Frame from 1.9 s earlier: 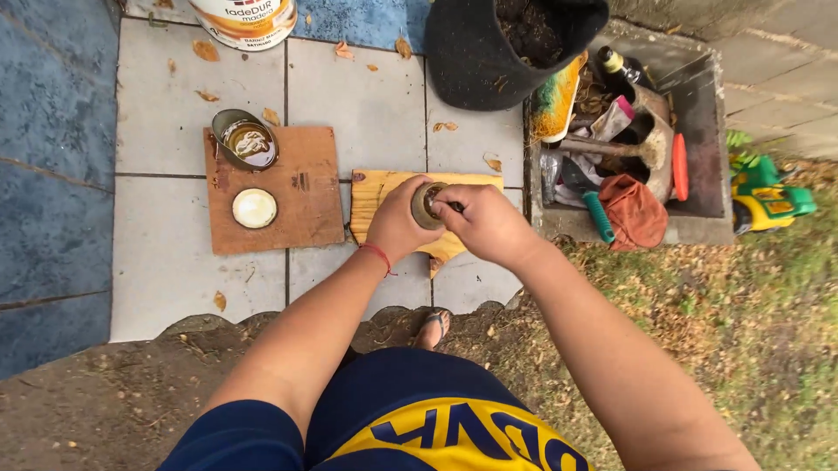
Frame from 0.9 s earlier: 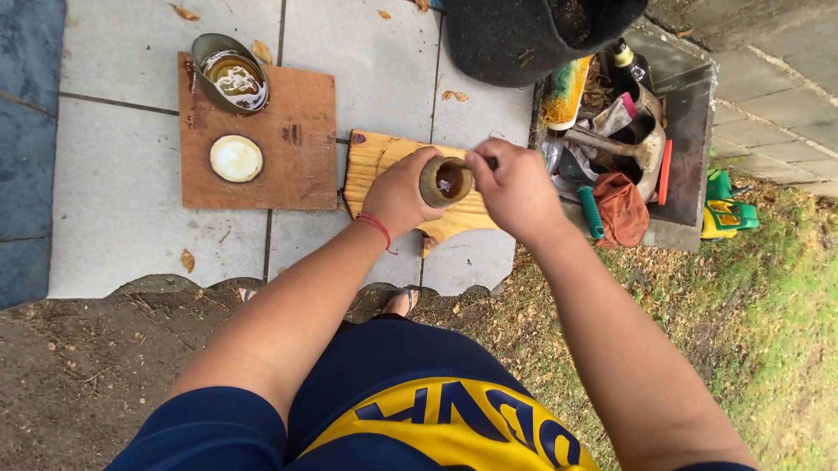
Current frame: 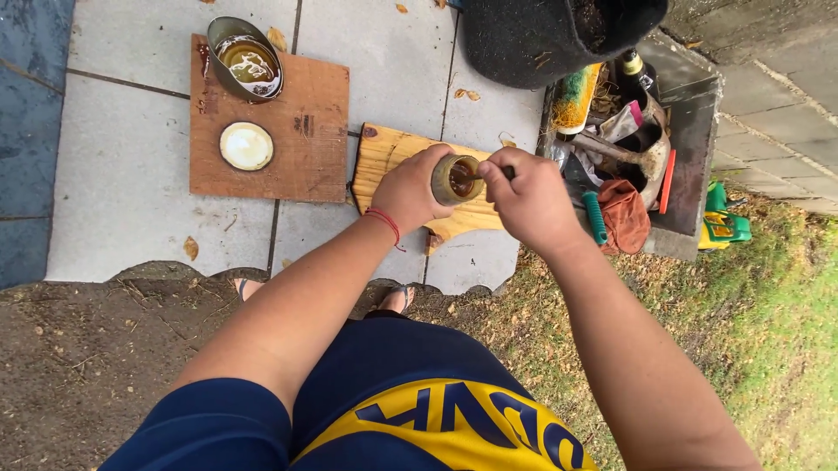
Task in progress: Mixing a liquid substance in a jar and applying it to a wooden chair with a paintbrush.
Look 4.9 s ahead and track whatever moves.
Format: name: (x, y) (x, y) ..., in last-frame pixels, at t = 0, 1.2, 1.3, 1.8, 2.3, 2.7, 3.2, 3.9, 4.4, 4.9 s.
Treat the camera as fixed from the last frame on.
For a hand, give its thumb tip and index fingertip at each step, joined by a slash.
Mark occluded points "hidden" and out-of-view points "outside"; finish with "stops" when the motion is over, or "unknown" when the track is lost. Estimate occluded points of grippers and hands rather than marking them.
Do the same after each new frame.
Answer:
right hand: (486, 167)/(483, 182) (486, 171)/(486, 182) (475, 167)/(472, 183) (484, 169)/(484, 181) (463, 184)/(467, 190) (499, 169)/(496, 179) (490, 177)/(499, 192) (483, 196)/(487, 210) (496, 185)/(499, 197) (499, 180)/(495, 194)

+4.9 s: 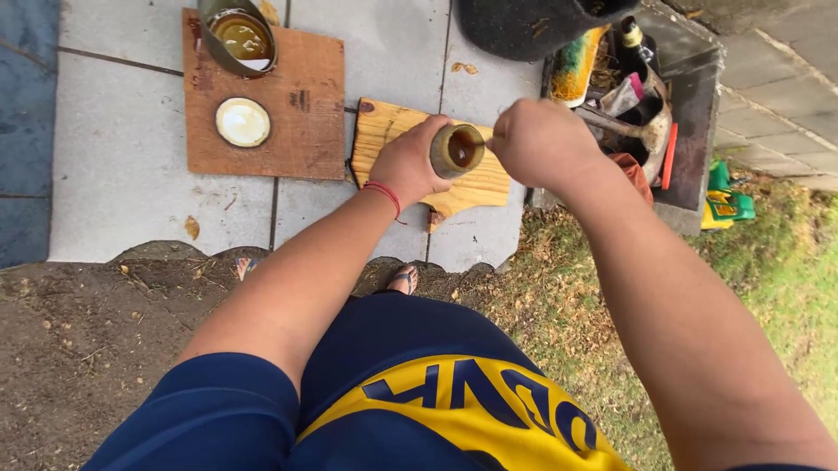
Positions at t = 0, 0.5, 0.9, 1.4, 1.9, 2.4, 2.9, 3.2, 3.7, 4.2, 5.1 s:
thin dark stirring rod: (484, 143) (488, 142) (471, 140) (480, 148) (484, 153) (475, 151) (503, 137) (525, 144) (545, 145) (544, 144) (522, 150)
right hand: (500, 147)/(496, 162) (500, 143)/(501, 159) (475, 143)/(479, 164) (481, 157)/(485, 173) (496, 152)/(496, 171) (488, 148)/(484, 158) (532, 132)/(549, 161) (580, 142)/(576, 148) (611, 146)/(609, 153) (611, 145)/(611, 154) (569, 150)/(571, 165)

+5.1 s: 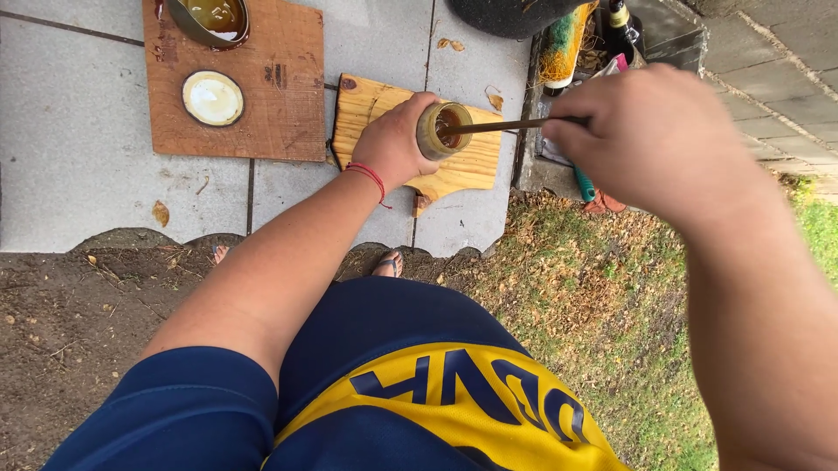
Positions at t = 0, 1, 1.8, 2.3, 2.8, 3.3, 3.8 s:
thin dark stirring rod: (508, 126) (484, 109) (488, 115) (463, 117) (457, 122) (458, 127) (465, 129)
right hand: (558, 125)/(558, 142) (512, 108)/(535, 132) (514, 110)/(544, 136) (463, 111)/(482, 141) (455, 123)/(460, 146) (460, 126)/(468, 151) (473, 123)/(493, 151)

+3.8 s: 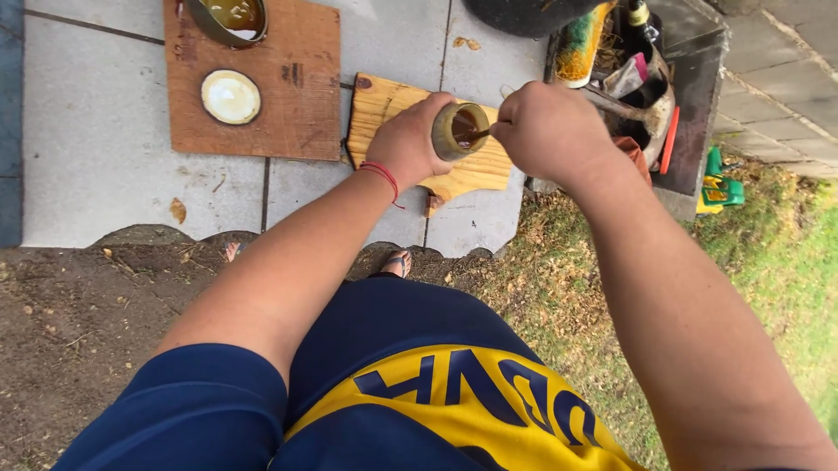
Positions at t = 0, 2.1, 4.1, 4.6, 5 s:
glass jar of brown liquid: (458, 131) (433, 135) (433, 135) (433, 135) hidden
left hand: (455, 168)/(455, 108) outside outside unknown
right hand: (492, 125)/(511, 154) (522, 343)/(466, 394) outside unknown

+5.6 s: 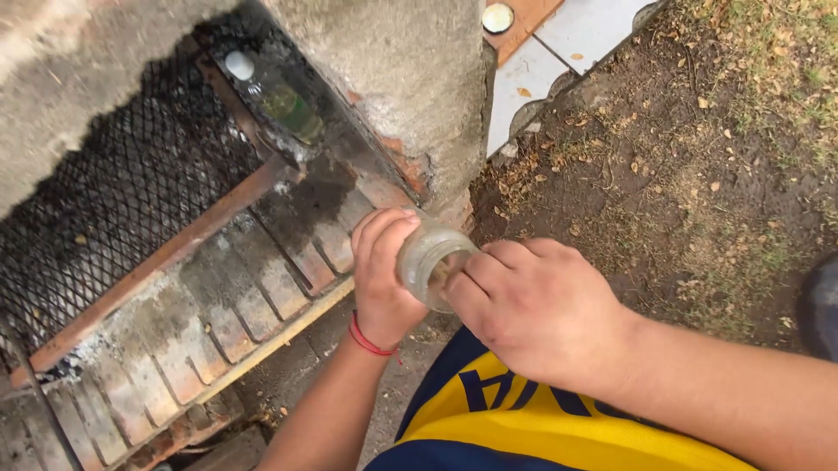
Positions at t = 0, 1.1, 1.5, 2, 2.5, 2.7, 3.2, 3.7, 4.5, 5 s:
clear glass jar: (433, 263) (465, 250) (478, 250) (479, 254) (487, 257) (482, 257) (487, 261) (502, 265) (510, 249) (513, 247)
flat wooden stick: (443, 275) (483, 264) (506, 264) (520, 273) (535, 265) (522, 270) (544, 271) (553, 276) (549, 270) (578, 248)
left hand: (446, 251)/(414, 220) (488, 261)/(450, 208) (501, 258)/(459, 206) (496, 255)/(461, 209) (502, 287)/(467, 210) (496, 251)/(466, 215) (503, 263)/(465, 214) (509, 257)/(484, 218) (520, 247)/(488, 200) (533, 258)/(492, 197)
right hand: (473, 300)/(464, 285) (500, 288)/(505, 290) (532, 290)/(515, 266) (552, 303)/(532, 276) (578, 293)/(538, 263) (553, 299)/(521, 269) (602, 301)/(574, 272) (558, 334)/(558, 294) (583, 317)/(567, 279) (615, 316)/(581, 269)

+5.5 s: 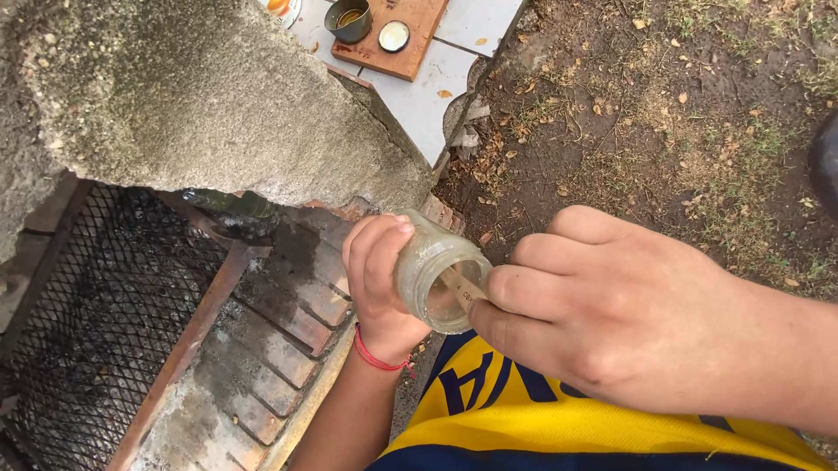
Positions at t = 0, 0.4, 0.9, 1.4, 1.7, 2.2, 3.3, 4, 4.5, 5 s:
flat wooden stick: (463, 290) (458, 303) (454, 293) (450, 283) (467, 269) (474, 276) (496, 282) (486, 272) (485, 277) (505, 268)
left hand: (460, 276)/(405, 233) (461, 270)/(416, 240) (441, 251)/(408, 230) (475, 293)/(402, 232) (459, 277)/(398, 232) (465, 258)/(411, 236) (470, 260)/(421, 228) (454, 268)/(409, 233) (460, 272)/(404, 229) (460, 252)/(423, 236)
right hand: (494, 332)/(473, 304) (489, 324)/(503, 314) (461, 292)/(486, 304) (472, 290)/(473, 297) (485, 279)/(478, 271) (495, 278)/(526, 287) (530, 299)/(533, 303) (554, 315)/(501, 277) (500, 313)/(487, 275) (514, 288)/(514, 255)

